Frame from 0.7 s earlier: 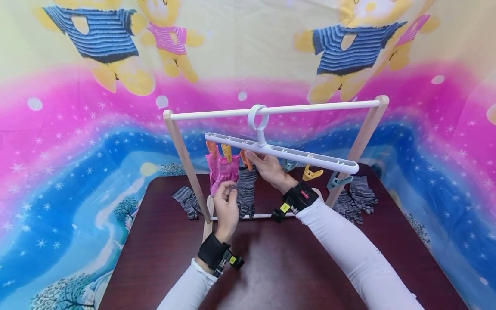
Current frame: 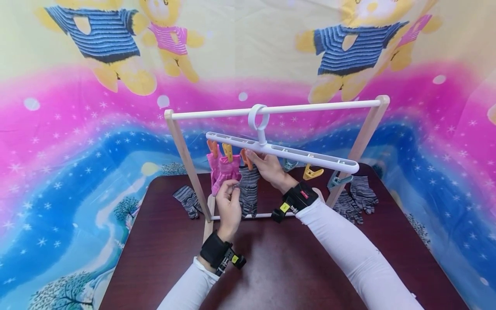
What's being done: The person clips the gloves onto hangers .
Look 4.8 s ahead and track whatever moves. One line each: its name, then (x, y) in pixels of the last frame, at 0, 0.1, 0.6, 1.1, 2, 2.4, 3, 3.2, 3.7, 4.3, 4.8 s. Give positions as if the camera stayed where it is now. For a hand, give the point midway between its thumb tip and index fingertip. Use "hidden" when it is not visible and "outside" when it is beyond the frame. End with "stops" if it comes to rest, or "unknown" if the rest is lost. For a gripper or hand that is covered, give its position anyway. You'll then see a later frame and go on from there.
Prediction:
left hand: (241, 185) (241, 185) (242, 187) (242, 187) (245, 192) (244, 193) (241, 196) (240, 197) (239, 198) (237, 201) (237, 204)
right hand: (245, 152) (245, 152) (249, 159) (246, 157) (247, 152) (248, 151) (249, 152) (251, 151) (255, 154) (259, 161) (264, 172)

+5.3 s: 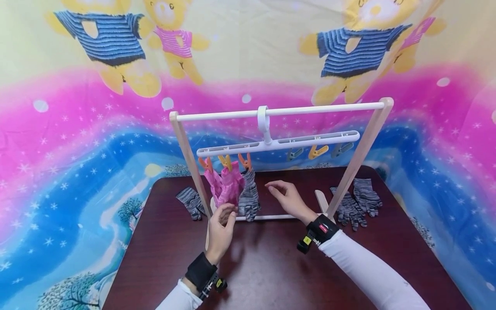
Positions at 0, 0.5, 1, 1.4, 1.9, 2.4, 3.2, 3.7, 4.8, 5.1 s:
left hand: (237, 210) (237, 216) (243, 226) (247, 230) (259, 232) (270, 234) (283, 235) (292, 236) (315, 245) (322, 249)
right hand: (270, 187) (270, 202) (273, 214) (275, 218) (280, 223) (290, 223) (310, 221) (327, 222) (358, 214) (362, 206)

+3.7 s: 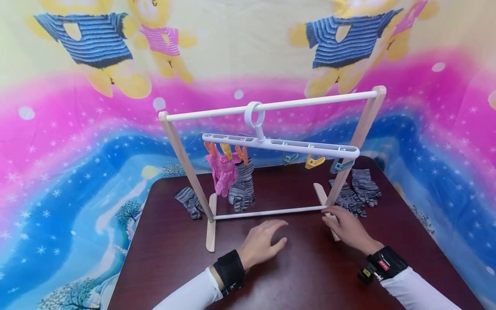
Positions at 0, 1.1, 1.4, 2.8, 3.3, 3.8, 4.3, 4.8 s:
gray striped glove: (350, 200) (350, 200) (350, 200) (345, 196) (342, 194) (346, 194) (354, 192) (356, 190)
left hand: (290, 231) (314, 239) (321, 242) (331, 247) (327, 248) (323, 243) (316, 236) (311, 231)
right hand: (325, 215) (356, 206) (360, 198) (344, 196) (348, 198) (352, 191) (359, 187) (363, 185)

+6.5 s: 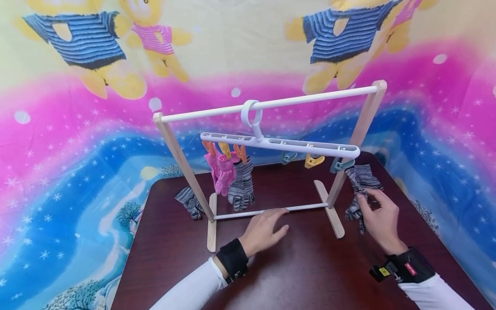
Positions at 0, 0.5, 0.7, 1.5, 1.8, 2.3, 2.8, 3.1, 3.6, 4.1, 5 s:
gray striped glove: (358, 200) (350, 205) (345, 205) (324, 205) (317, 204) (311, 202) (306, 200) (306, 199) (305, 198) (306, 198) (302, 195)
left hand: (291, 218) (287, 213) (286, 211) (281, 199) (280, 194) (279, 184) (280, 177) (282, 174) (286, 163) (292, 158) (291, 162)
right hand: (364, 193) (356, 199) (351, 200) (328, 203) (320, 202) (314, 199) (309, 197) (310, 195) (309, 195) (309, 194) (305, 191)

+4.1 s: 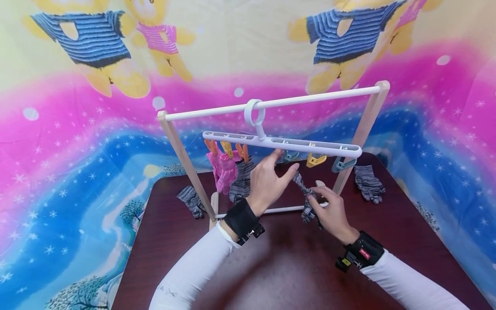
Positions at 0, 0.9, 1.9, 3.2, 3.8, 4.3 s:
gray striped glove: (308, 197) (303, 195) (297, 195) (293, 192) stops
right hand: (311, 194) (307, 191) (301, 192) (297, 188) stops

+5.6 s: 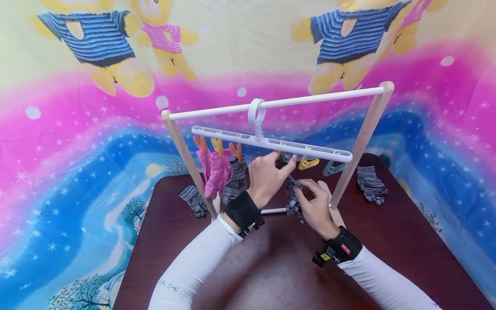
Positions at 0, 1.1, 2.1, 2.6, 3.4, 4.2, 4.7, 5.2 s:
left hand: (291, 163) (295, 160) (287, 164) (285, 172) (282, 190) (281, 208) (278, 217) (272, 219)
right hand: (297, 186) (300, 185) (300, 187) (302, 189) (303, 194) (302, 202) (300, 207) (296, 216)

